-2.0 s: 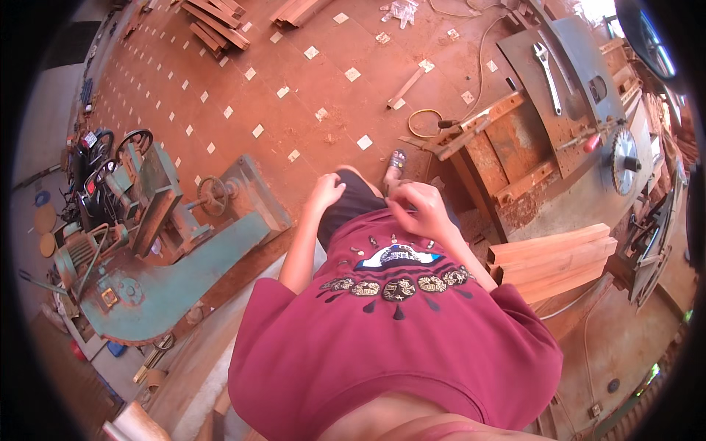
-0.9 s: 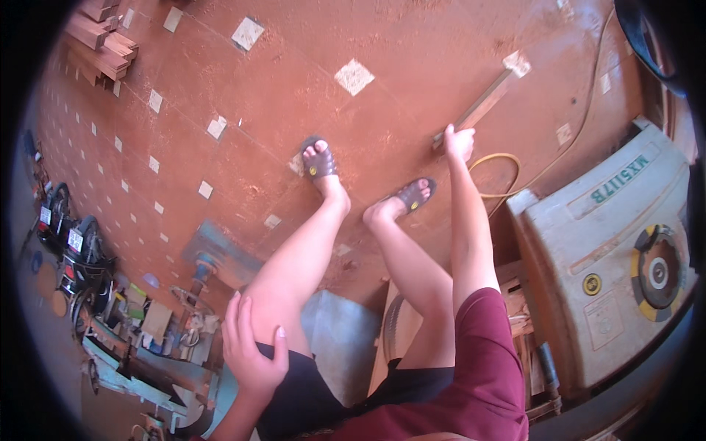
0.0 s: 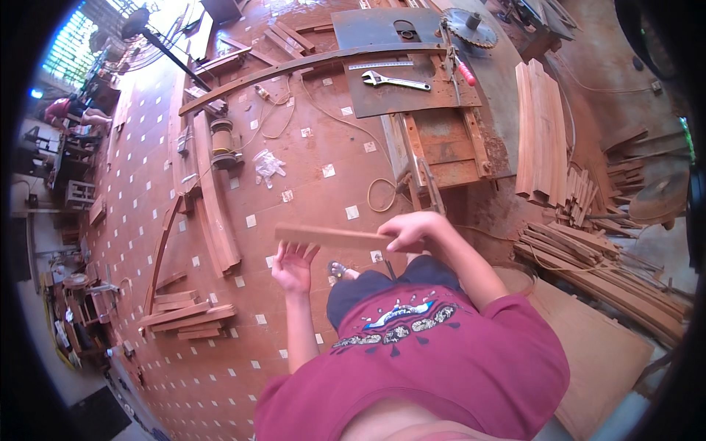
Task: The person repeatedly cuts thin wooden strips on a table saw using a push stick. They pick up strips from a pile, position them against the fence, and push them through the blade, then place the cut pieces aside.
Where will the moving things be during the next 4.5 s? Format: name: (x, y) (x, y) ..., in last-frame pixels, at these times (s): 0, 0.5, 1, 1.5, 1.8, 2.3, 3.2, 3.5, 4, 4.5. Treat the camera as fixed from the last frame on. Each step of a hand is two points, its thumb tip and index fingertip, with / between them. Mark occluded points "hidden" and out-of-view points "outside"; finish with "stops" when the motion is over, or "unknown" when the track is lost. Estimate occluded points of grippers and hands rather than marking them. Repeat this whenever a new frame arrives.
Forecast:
short wooden strip: (334, 238) (454, 184) (458, 138) (392, 66) (378, 25) (428, 46) (421, 49) (411, 47) stops
left hand: (279, 249)/(290, 232) (393, 187)/(393, 190) (410, 158)/(405, 155) (369, 104)/(356, 102) (363, 46)/(344, 52) (411, 53)/(404, 50) (397, 58)/(395, 39) (376, 65)/(372, 49) stops
right hand: (390, 253)/(383, 242) (485, 195)/(483, 175) (495, 140)/(487, 123) (490, 111)/(496, 90) (486, 130)/(494, 115) (467, 163)/(476, 155) (468, 93)/(468, 99) (460, 86)/(462, 93) stops

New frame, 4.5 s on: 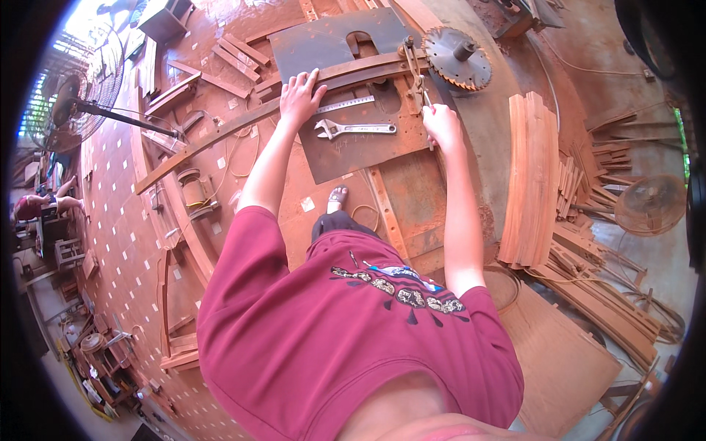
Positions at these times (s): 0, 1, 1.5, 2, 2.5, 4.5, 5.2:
short wooden strip: (355, 66) (350, 73) (356, 77) (363, 80) stops
sliding saw table with long fence and red-handled clamp: (353, 88) (356, 100) (368, 106) (362, 109) (344, 83) (366, 107) (367, 111)
left hand: (325, 87)/(316, 70) (323, 97)/(312, 78) (326, 102)/(312, 84) (321, 138)/(292, 137) (271, 107)/(259, 97) (272, 137)/(263, 129) (280, 131)/(269, 123)
right hand: (426, 109)/(426, 118) (422, 110)/(430, 126) (447, 105)/(446, 103) (434, 120)/(435, 110) (423, 96)/(426, 87) (434, 129)/(435, 119) (449, 148)/(440, 148)

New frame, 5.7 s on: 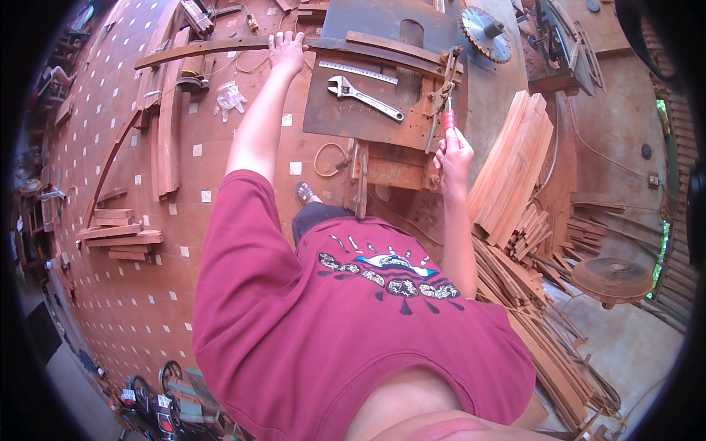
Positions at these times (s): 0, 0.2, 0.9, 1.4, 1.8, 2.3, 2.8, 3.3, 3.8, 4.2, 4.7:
short wooden strip: (402, 47) (402, 47) (402, 47) (402, 47) (402, 47) (402, 47) (406, 31) (403, 9) (407, 8) (405, 28) (403, 53)
sliding saw table with long fence and red-handled clamp: (388, 68) (388, 68) (388, 68) (388, 68) (388, 68) (388, 68) (396, 51) (390, 28) (396, 28) (391, 47) (386, 76)
left hand: (305, 46)/(300, 36) (305, 44)/(301, 34) (307, 46)/(303, 34) (313, 49)/(306, 38) (315, 43)/(309, 32) (319, 46)/(312, 29) (319, 28)/(314, 13) (310, 8)/outside (310, 2)/outside (304, 27)/(302, 16) (299, 52)/(295, 41)
right hand: (451, 128)/(444, 124) (446, 133)/(441, 126) (445, 139)/(439, 135) (454, 140)/(447, 146) (458, 138)/(450, 144) (461, 134)/(452, 141) (463, 113)/(466, 107) (437, 94)/(451, 83) (435, 86)/(449, 75) (432, 113)/(447, 100) (429, 146)/(444, 131)

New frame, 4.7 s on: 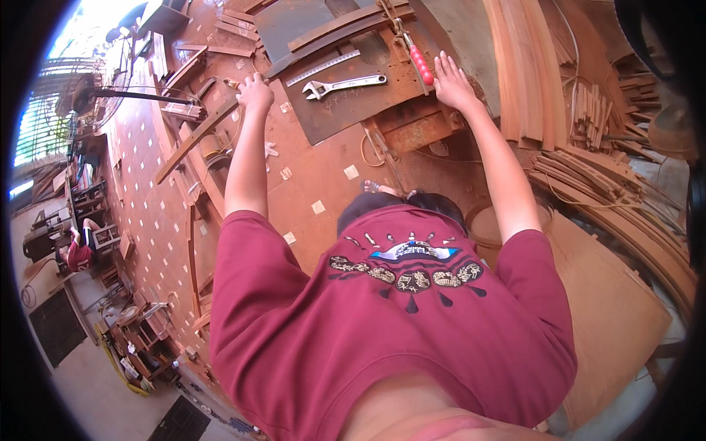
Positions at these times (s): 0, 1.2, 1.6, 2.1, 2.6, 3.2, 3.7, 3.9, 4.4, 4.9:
short wooden strip: (342, 21) outside outside (325, 4) (326, 13) (322, 16) (322, 16) (322, 16) (333, 11) (339, 17)
sliding saw table with long fence and red-handled clamp: (347, 50) (327, 16) (321, 10) (335, 31) (340, 44) (342, 48) (339, 45) (334, 41) (342, 35) (344, 43)
left hand: (266, 85)/(257, 79) (260, 46)/(251, 43) (257, 38)/(248, 36) (270, 55)/(255, 59) (276, 72)/(260, 72) (277, 79)/(261, 80) (279, 73)/(263, 74) (264, 70)/(255, 67) (223, 90)/(222, 104) (218, 98)/(216, 114)
right hand: (433, 81)/(436, 59) (419, 39)/(421, 17) (403, 25)/(411, 9) (424, 55)/(432, 36) (437, 69)/(446, 51) (394, 113)/(395, 116) (312, 101)/(318, 102) (270, 76)/(274, 63) (242, 78)/(261, 75) (238, 88)/(256, 82)

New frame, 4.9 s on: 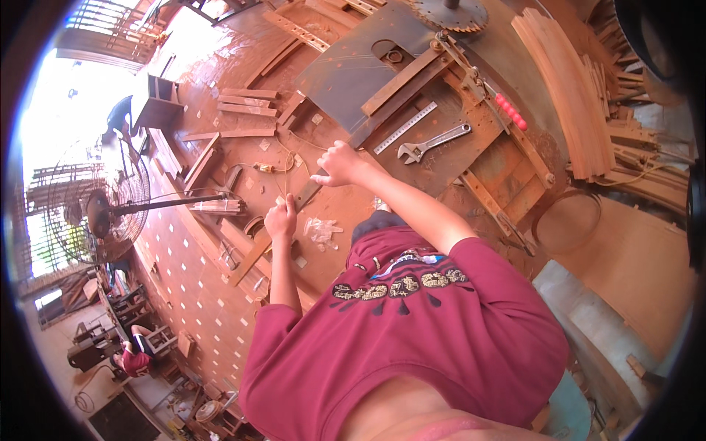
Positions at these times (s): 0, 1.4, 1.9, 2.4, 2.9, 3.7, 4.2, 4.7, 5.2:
left hand: (290, 195)/(289, 211) (349, 168)/(327, 173) (347, 166)/(325, 162) (343, 163)/(323, 160) (346, 164)/(325, 168) (351, 172)/(329, 182) (351, 166)/(327, 175) (347, 154)/(323, 160) (343, 152)/(320, 159)
right hand: (315, 180)/(332, 169) (490, 106)/(498, 109) (481, 106)/(487, 106) (482, 104)/(484, 109) (488, 105)/(491, 111) (488, 106)/(495, 116) (483, 102)/(491, 112) (477, 99)/(481, 107) (474, 98)/(478, 104)

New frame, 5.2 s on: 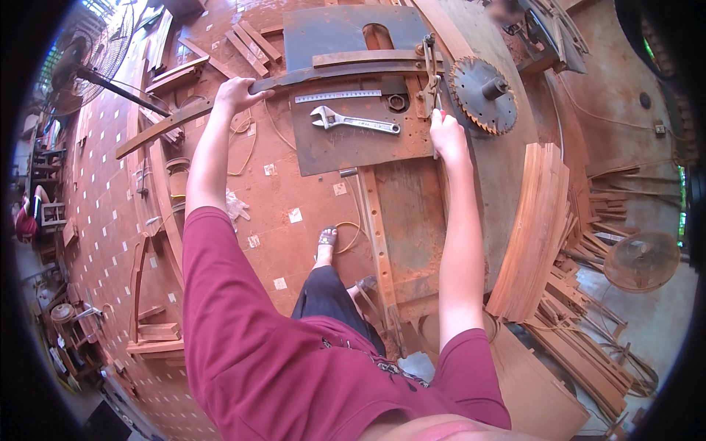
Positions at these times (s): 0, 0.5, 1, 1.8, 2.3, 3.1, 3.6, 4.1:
short wooden strip: (370, 56) (375, 56) (373, 40) hidden hidden hidden hidden hidden
sliding saw table with long fence and red-handled clamp: (364, 85) (369, 90) (367, 86) (312, 110) (273, 75) (291, 31) stops
left hand: (273, 94)/(250, 93) (264, 103)/(244, 102) (256, 103)/(233, 104) (249, 58)/(240, 54) (243, 26)/(229, 29) (271, 189)/(287, 192) (288, 289)/(292, 273) (275, 272)/(274, 268)
right hand: (436, 110)/(438, 125) (442, 110)/(442, 129) (458, 102)/(460, 124) (434, 40)/(440, 61) unknown

